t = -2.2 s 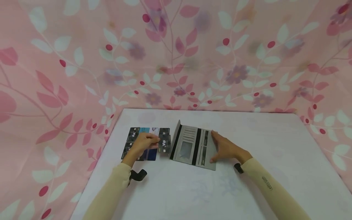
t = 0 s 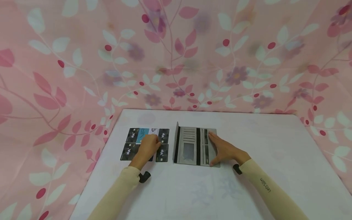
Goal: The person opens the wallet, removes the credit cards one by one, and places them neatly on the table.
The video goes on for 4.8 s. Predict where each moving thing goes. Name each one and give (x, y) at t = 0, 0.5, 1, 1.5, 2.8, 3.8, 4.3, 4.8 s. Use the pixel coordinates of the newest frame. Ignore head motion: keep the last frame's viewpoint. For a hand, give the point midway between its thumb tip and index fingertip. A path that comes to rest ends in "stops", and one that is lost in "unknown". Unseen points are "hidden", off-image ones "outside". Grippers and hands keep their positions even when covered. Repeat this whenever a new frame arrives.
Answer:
left hand: (159, 143) (187, 136) (203, 148) (203, 148) (206, 152) (206, 153) (204, 151) (207, 149)

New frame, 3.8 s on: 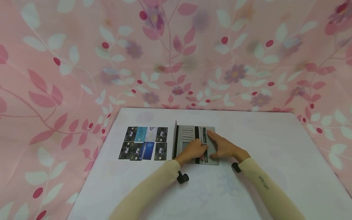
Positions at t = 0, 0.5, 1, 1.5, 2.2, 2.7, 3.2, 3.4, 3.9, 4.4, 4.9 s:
black VIP card: (206, 154) (206, 154) (206, 154) (203, 152) (201, 152) (190, 148) (169, 144) (158, 144) (127, 143) (114, 145) (115, 143)
left hand: (205, 151) (203, 150) (206, 147) (201, 146) (197, 146) (187, 142) (163, 138) (152, 139) (120, 137) (107, 140) (108, 138)

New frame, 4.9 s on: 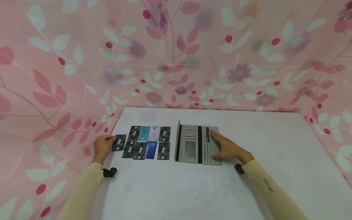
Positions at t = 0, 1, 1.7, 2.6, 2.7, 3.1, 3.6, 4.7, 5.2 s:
left hand: (112, 137) (133, 124) (199, 125) (204, 130) (204, 131) (204, 130) (204, 131) (205, 129) (208, 132)

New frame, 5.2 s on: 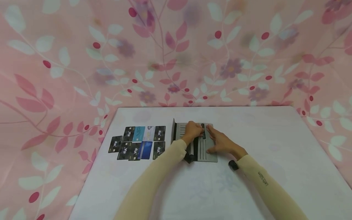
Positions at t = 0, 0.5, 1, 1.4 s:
black VIP card: (202, 131) (195, 130) (190, 131) (175, 131)
left hand: (203, 130) (193, 127) (187, 127) (169, 127)

